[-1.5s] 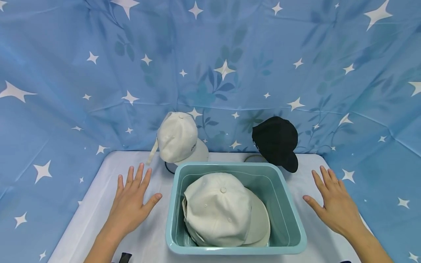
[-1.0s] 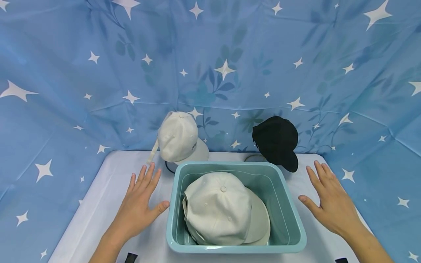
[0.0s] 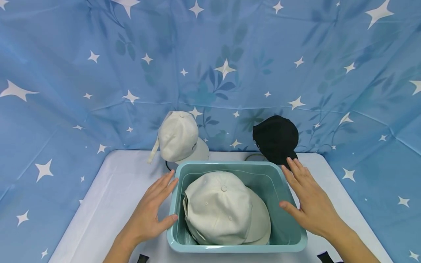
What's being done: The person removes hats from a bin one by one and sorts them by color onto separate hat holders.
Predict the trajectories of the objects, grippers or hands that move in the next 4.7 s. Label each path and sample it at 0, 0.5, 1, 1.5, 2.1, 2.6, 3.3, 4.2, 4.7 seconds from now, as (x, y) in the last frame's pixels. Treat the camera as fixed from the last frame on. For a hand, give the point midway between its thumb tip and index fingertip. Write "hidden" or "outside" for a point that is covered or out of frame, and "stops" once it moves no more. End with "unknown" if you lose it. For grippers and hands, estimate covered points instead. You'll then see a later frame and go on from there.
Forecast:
right hand: (283, 184) (271, 186) (255, 190) (242, 196) (234, 202) (234, 202) (238, 200) (245, 195) (248, 189)

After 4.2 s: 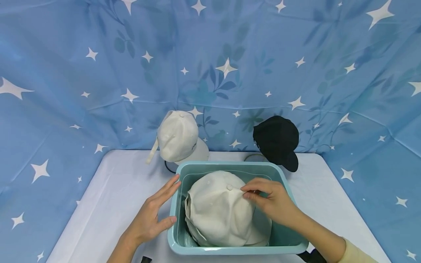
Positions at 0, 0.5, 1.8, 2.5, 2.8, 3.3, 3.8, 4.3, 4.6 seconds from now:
white baseball cap: (224, 208) (227, 206) (235, 188) (227, 162) (223, 151) (216, 132) (205, 119) (194, 117) (188, 116)
right hand: (246, 196) (250, 190) (258, 161) (251, 136) (246, 124) (238, 106) (225, 92) (212, 90) (207, 92)

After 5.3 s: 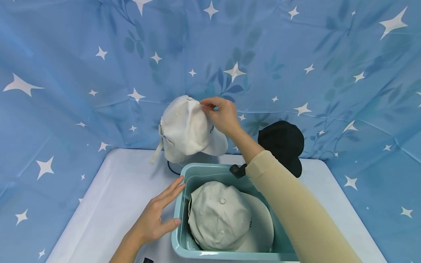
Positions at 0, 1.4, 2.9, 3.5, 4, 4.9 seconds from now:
white baseball cap: (189, 127) (183, 136) stops
right hand: (205, 105) (199, 120) (226, 124) (237, 143) (244, 162) (247, 191)

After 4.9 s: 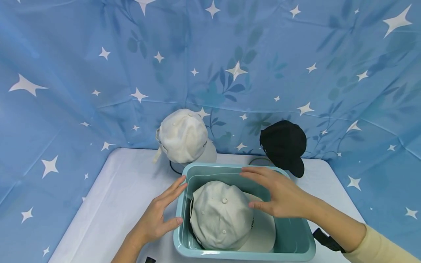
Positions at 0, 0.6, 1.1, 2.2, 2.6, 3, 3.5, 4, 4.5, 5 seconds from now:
white baseball cap: (228, 216) (228, 216) (228, 216) (228, 216) (228, 216) (229, 215) (232, 213) (234, 211) (236, 210) (237, 207)
right hand: (248, 190) (240, 204) (238, 210) (240, 210) (242, 207) (245, 203) (249, 200) (252, 197) (256, 194) (259, 189)

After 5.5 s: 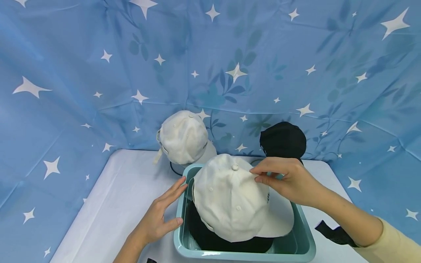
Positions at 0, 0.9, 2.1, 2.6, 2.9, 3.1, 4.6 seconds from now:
white baseball cap: (237, 199) (234, 174) (224, 141) (215, 126) (208, 121) (205, 119) (188, 131)
right hand: (260, 180) (258, 156) (246, 120) (236, 106) (228, 100) (223, 99) (203, 115)

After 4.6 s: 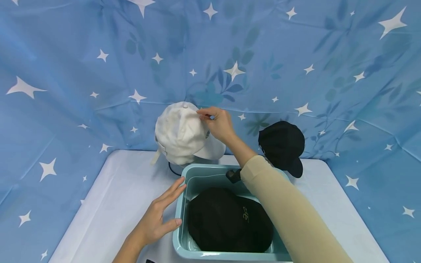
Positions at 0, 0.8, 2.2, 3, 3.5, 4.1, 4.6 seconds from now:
right hand: (202, 114) (202, 122) (222, 123) (236, 130) (242, 142) (246, 167) (248, 184)

